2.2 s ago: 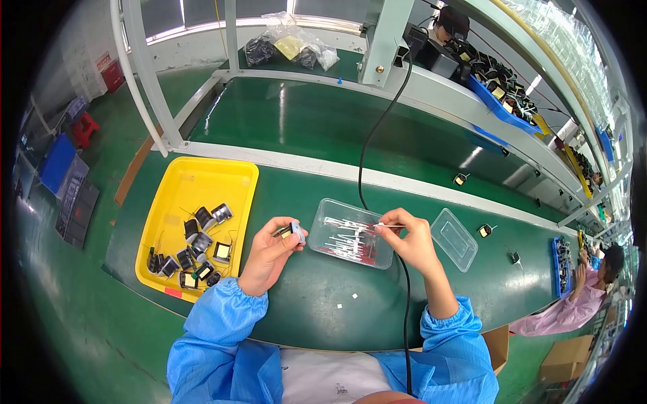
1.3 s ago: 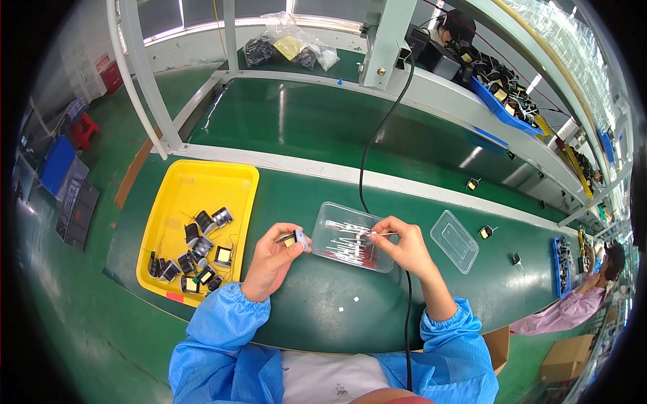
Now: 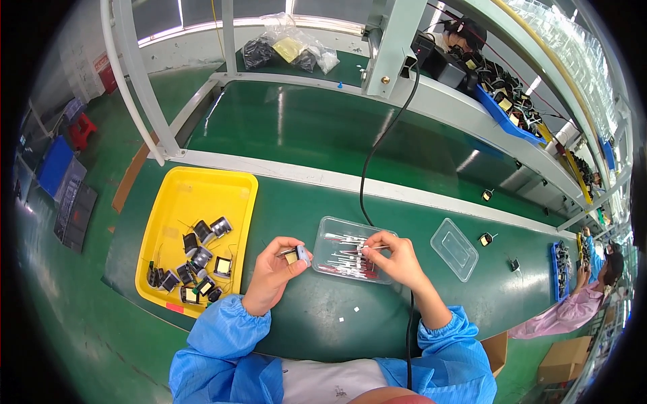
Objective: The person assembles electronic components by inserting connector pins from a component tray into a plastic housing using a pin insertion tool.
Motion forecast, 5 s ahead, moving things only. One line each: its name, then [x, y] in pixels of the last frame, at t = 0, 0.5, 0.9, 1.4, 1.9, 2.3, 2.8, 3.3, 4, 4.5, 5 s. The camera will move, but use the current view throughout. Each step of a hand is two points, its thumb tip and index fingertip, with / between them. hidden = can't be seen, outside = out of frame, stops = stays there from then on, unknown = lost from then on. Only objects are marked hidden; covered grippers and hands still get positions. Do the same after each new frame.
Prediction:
black module with grey plastic cap: [297, 256] [296, 257] [295, 253] [286, 247] [285, 247] [292, 245] [318, 203] [333, 235] [335, 239] [336, 243] [335, 244]
white pin with red wires: [372, 248] [371, 249] [369, 249] [367, 252] [376, 250] [390, 233] [408, 196] [397, 223] [395, 235] [389, 250] [381, 257]
left hand: [304, 264]/[302, 245] [305, 267]/[300, 247] [305, 265]/[297, 244] [298, 255]/[286, 238] [294, 253]/[280, 238] [298, 250]/[291, 235] [323, 214]/[318, 195] [342, 250]/[337, 224] [342, 255]/[341, 228] [343, 260]/[343, 232] [341, 262]/[341, 234]
right hand: [365, 251]/[367, 247] [362, 253]/[365, 249] [361, 251]/[364, 247] [360, 256]/[364, 251] [369, 254]/[372, 246] [387, 238]/[385, 228] [408, 201]/[404, 192] [395, 226]/[394, 215] [385, 241]/[390, 228] [377, 254]/[387, 243] [372, 261]/[382, 251]

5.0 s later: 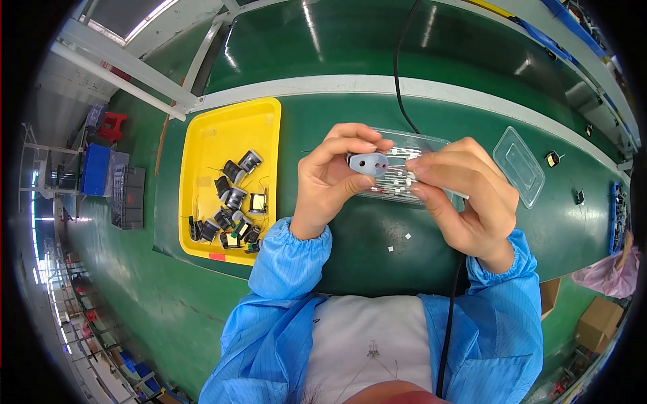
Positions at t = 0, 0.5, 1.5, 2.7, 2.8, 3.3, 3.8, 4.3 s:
black module with grey plastic cap: [367, 164] [370, 161] [374, 157] [370, 148] [371, 146] [370, 145] stops
white pin with red wires: [425, 181] [427, 175] [409, 154] [398, 137] [399, 135] stops
left hand: [378, 187]/[373, 149] [377, 184]/[373, 147] [383, 176]/[382, 146] [379, 163]/[375, 138] [380, 161]/[375, 137] [378, 159]/[375, 136] [375, 158]/[373, 136] unknown
right hand: [414, 187]/[424, 173] [411, 187]/[422, 170] [400, 164]/[404, 151] [395, 162]/[400, 126] [397, 160]/[402, 123] [404, 151]/[410, 113] [410, 144]/[457, 65] [408, 144]/[441, 73]

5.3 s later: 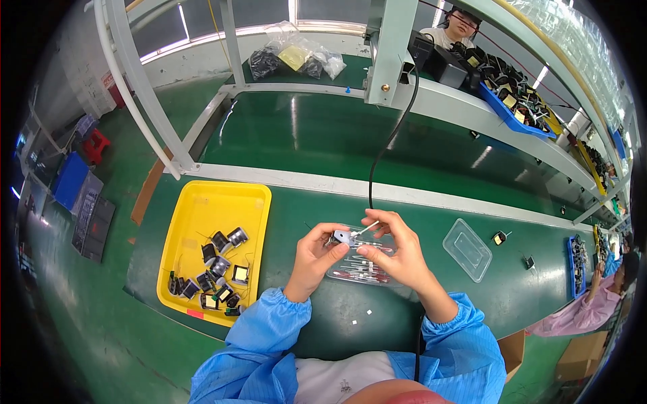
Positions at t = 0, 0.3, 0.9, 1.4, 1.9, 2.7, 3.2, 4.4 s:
black module with grey plastic cap: [341, 237] [338, 238] [349, 243] [353, 249] [355, 255] [350, 253] [350, 252] [347, 257]
white pin with red wires: [364, 229] [360, 229] [377, 237] [386, 245] [384, 255] [378, 247] [381, 247] [373, 246]
left hand: [347, 247]/[346, 230] [345, 249]/[343, 230] [355, 258]/[350, 233] [360, 264]/[354, 240] [360, 269]/[358, 245] [359, 262]/[352, 242] [364, 267]/[349, 244] [362, 265]/[347, 252]
right hand: [358, 252]/[369, 212] [358, 255]/[365, 217] [365, 253]/[370, 234] [370, 253]/[374, 244] [368, 258]/[371, 252] [362, 252]/[366, 247] [366, 253]/[369, 247] [359, 255]/[362, 251]

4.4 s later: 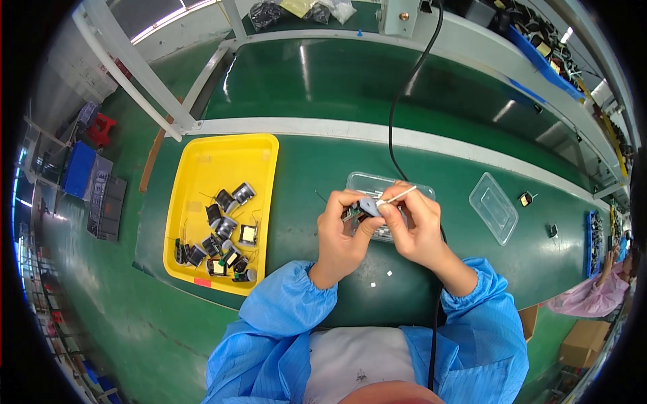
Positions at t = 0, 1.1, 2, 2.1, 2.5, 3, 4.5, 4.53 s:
black module with grey plastic cap: [366, 208] [437, 112] [444, 126] stops
white pin with red wires: [395, 196] [444, 107] [453, 120] [453, 120] [453, 120] [453, 120] hidden hidden
black module with grey plastic cap: [243, 193] [243, 193] [254, 188] [255, 186] [254, 162] [355, 188] [367, 206] [368, 207]
left hand: [384, 219]/[366, 203] [329, 172]/[312, 153] [254, 197]/[247, 188] [255, 194]/[249, 185] [268, 170]/[246, 156] [369, 203]/[349, 170] [381, 225]/[374, 193] [381, 225]/[374, 193]
right hand: [380, 207]/[384, 201] [437, 109]/[445, 115] [475, 99]/[472, 92] [441, 123]/[438, 119] [398, 204]/[396, 203] [395, 206]/[396, 205] [442, 183]/[433, 167] [442, 183]/[434, 167]

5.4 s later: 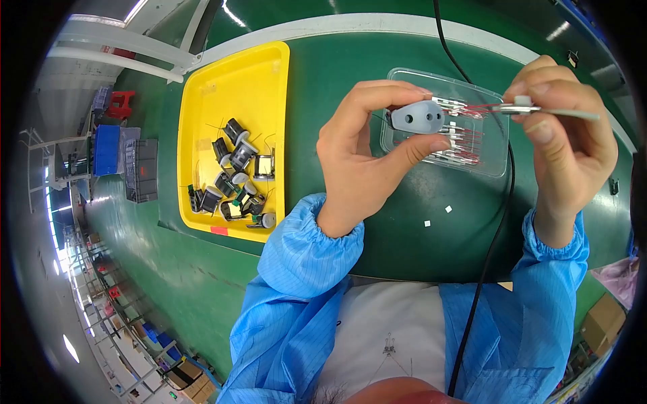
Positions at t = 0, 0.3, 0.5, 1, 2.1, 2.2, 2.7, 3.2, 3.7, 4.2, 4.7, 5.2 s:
black module with grey plastic cap: [418, 119] [416, 120] [415, 121] [413, 121] [421, 119] [418, 117] [420, 123] [411, 122] [405, 115] [415, 108] [414, 115] [409, 112]
white pin with red wires: [531, 109] [511, 121] [510, 123] [501, 140] [478, 122] [472, 110] [473, 120] [460, 114] [453, 110] [458, 90] [455, 107] [446, 94]
right hand: [533, 127]/[529, 85] [504, 140]/[514, 103] [496, 138]/[510, 106] [484, 154]/[507, 130] [461, 139]/[467, 108] [455, 132]/[460, 101] [453, 138]/[456, 115] [436, 121]/[439, 109] [427, 121]/[434, 108] [445, 107]/[442, 92] [436, 112]/[442, 104] [430, 107]/[440, 103]

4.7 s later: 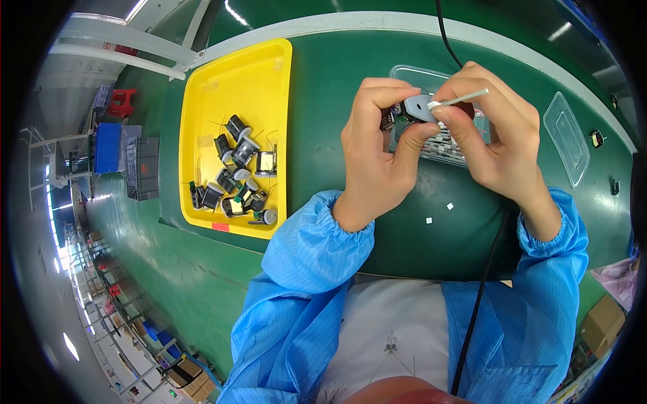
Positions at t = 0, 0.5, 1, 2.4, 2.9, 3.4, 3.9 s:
black module with grey plastic cap: [417, 109] [412, 106] [414, 92] [536, 41] stops
white pin with red wires: [457, 99] [449, 87] [444, 66] [550, 50] stops
black module with grey plastic cap: [238, 127] [238, 127] [238, 127] [336, 74] [380, 85] [385, 101] [401, 106]
left hand: [435, 125]/[409, 93] [433, 119]/[408, 93] [416, 101]/[408, 77] [309, 68]/[317, 66] [369, 89]/[372, 55] [403, 106]/[386, 100] [384, 90]/[390, 81]
right hand: [438, 107]/[444, 100] [432, 103]/[442, 99] [430, 107]/[430, 79] [473, 89]/[473, 87] [463, 121]/[458, 118] [460, 121]/[454, 114] [468, 98]/[458, 87]

